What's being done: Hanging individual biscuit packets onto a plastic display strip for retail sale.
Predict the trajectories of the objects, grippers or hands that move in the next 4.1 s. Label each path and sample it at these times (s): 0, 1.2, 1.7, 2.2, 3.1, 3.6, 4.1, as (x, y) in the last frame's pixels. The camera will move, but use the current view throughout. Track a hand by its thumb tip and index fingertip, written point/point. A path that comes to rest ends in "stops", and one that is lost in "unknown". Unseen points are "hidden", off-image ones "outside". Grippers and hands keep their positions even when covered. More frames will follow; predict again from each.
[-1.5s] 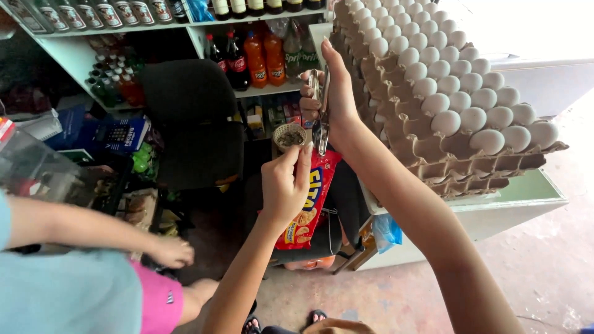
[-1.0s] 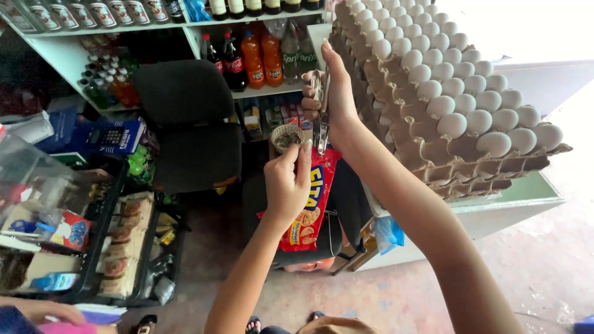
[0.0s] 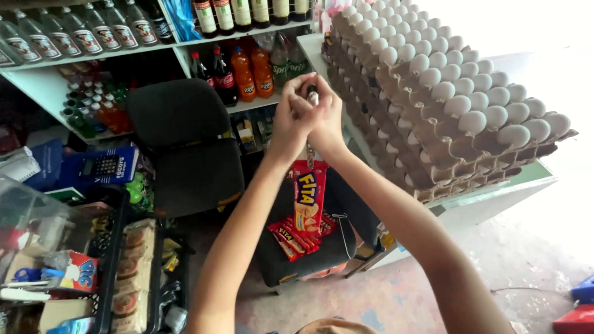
metal hole punch: (312, 116) (327, 228) (327, 235) (350, 209) (339, 180) (312, 138) (308, 159)
red Fita biscuit packet: (308, 195) (285, 235) (274, 248) (285, 244) hidden hidden hidden
red Fita biscuit packet: hidden (321, 208) (321, 208) (327, 203) (313, 201) (280, 192) (283, 194)
left hand: (314, 148)/(289, 76) (279, 215)/(276, 216) (260, 232)/(257, 235) (309, 224)/(297, 213) (300, 186)/(305, 184) (289, 205)/(288, 193) (291, 166)/(292, 176)
right hand: (291, 98)/(302, 100) (314, 231)/(326, 225) (316, 238)/(323, 237) (336, 209)/(346, 211) (321, 189)/(329, 187) (291, 143)/(297, 148) (289, 157)/(299, 163)

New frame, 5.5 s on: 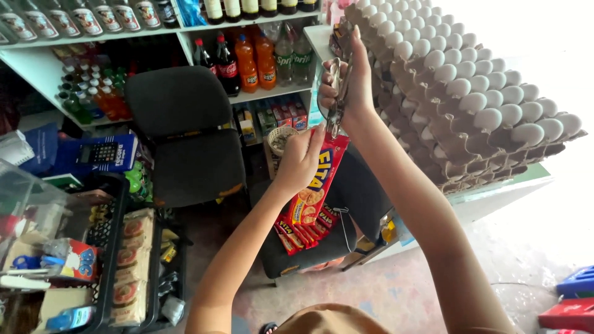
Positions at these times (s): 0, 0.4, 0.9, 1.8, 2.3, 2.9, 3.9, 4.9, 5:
metal hole punch: (337, 96) (339, 90) (342, 90) (337, 88) (335, 80) (337, 79) (370, 72) (304, 58) (303, 59)
red Fita biscuit packet: (316, 178) (320, 176) (323, 175) (321, 173) (319, 163) (317, 159) (340, 150) (296, 139) (291, 143)
left hand: (323, 129)/(316, 156) (326, 128)/(319, 153) (328, 128)/(321, 153) (327, 122)/(318, 149) (323, 109)/(317, 137) (324, 102)/(316, 129) (354, 93)/(340, 119) (310, 76)/(309, 83) (306, 77)/(306, 85)
right hand: (355, 32)/(328, 69) (355, 30)/(333, 68) (354, 30)/(335, 68) (343, 28)/(326, 67) (346, 26)/(326, 64) (350, 26)/(325, 64) (389, 16)/(364, 52) (295, 46)/(305, 55) (293, 48)/(303, 57)

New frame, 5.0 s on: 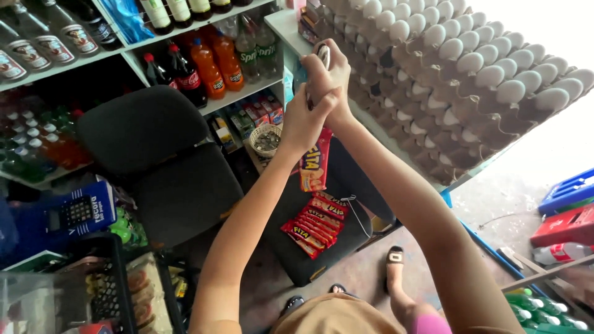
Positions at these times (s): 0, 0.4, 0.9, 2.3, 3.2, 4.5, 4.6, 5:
metal hole punch: (320, 70) (320, 69) (366, 94) (340, 202) (348, 204) (295, 144) (308, 149) (286, 110)
red Fita biscuit packet: (314, 160) (295, 151) (300, 171) (311, 227) hidden hidden hidden hidden
red Fita biscuit packet: hidden hidden hidden (326, 198) (328, 199) (261, 184) (260, 186) (269, 189)
left hand: (336, 93)/(326, 96) (312, 120)/(298, 58) (315, 137)/(314, 134) (290, 211)/(289, 216) (328, 214)/(322, 189) (247, 154)/(265, 162) (253, 153)/(268, 166) (263, 157)/(271, 141)
right hand: (307, 59)/(318, 66) (308, 41)/(313, 50) (359, 62)/(354, 78) (326, 214)/(333, 200) (330, 199)/(335, 203) (268, 143)/(273, 147) (307, 106)/(300, 124) (324, 55)/(279, 63)

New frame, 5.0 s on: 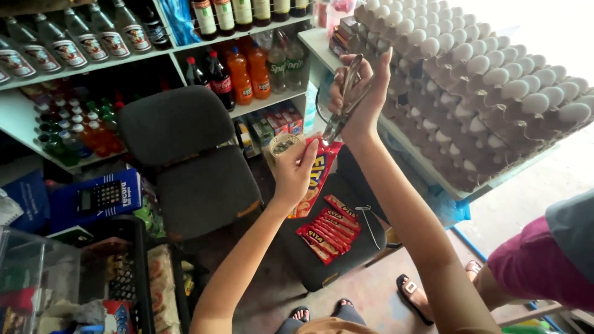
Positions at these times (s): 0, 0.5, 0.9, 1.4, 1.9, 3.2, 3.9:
metal hole punch: (345, 102) (325, 102) (318, 102) (317, 104) (316, 104) (382, 83) (342, 201)
red Fita biscuit packet: (315, 176) (306, 179) (304, 180) (304, 181) (304, 181) (297, 186) (317, 178)
left hand: (316, 145)/(321, 132) (311, 147)/(310, 154) (307, 147)/(306, 152) (304, 145)/(302, 157) (304, 145)/(305, 151) (308, 164)/(308, 156) (315, 133)/(321, 142)
right hand: (388, 56)/(344, 62) (342, 42)/(315, 74) (332, 38)/(309, 76) (329, 40)/(308, 78) (326, 42)/(308, 79) (403, 33)/(387, 28) (316, 205)/(317, 197)

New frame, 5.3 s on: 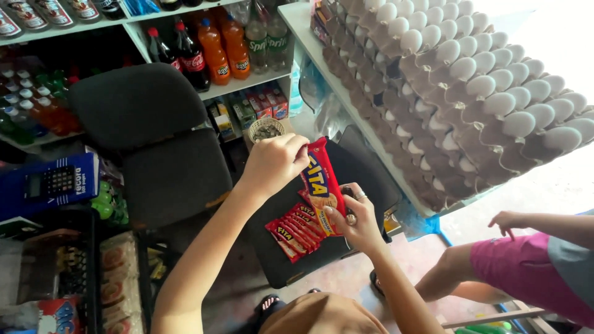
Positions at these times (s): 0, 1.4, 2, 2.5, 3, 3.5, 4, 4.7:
metal hole punch: (352, 212) (326, 213) (318, 200) (340, 190) (300, 202) (286, 199) (275, 156) (251, 110)
red Fita biscuit packet: (322, 186) (286, 231) (295, 210) hidden hidden hidden hidden hidden
red Fita biscuit packet: (314, 202) (314, 202) (308, 194) (327, 176) (290, 178) (240, 149) (219, 207) (202, 221)
left hand: (303, 149)/(305, 148) (290, 225)/(286, 227) (300, 208)/(292, 206) (317, 209)/(312, 214) (298, 182)/(292, 167) (225, 143)/(223, 138) (233, 169)/(234, 170) (222, 166)/(237, 162)
right hand: (322, 207)/(330, 209) (313, 216)/(322, 213) (304, 204)/(316, 197) (324, 175)/(328, 180) (295, 161)/(283, 171) (254, 191)/(256, 193) (245, 150)/(252, 151) (285, 63)/(269, 45)

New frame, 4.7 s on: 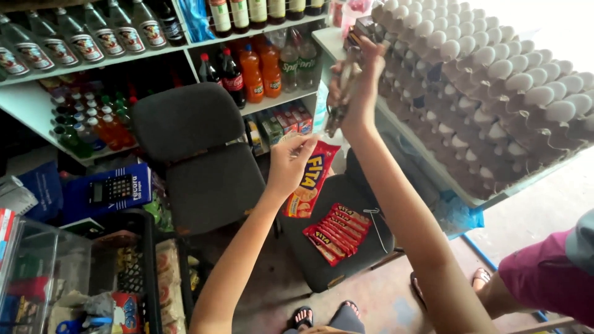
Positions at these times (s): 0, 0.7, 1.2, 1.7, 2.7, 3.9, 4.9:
metal hole punch: (343, 93) (325, 101) (322, 100) (322, 100) (326, 100) (324, 91) (335, 79)
red Fita biscuit packet: (311, 179) (310, 188) (312, 185) (313, 186) (316, 185) (318, 177) (323, 171)
left hand: (315, 141)/(320, 141) (312, 134)/(315, 147) (314, 134)/(314, 143) (315, 135)/(315, 142) (315, 134)/(313, 146) (314, 125)/(316, 143) (322, 138)/(324, 121)
right hand: (383, 49)/(358, 42) (337, 42)/(318, 71) (329, 41)/(314, 73) (328, 40)/(315, 73) (330, 41)/(317, 74) (326, 26)/(308, 60) outside/(313, 28)

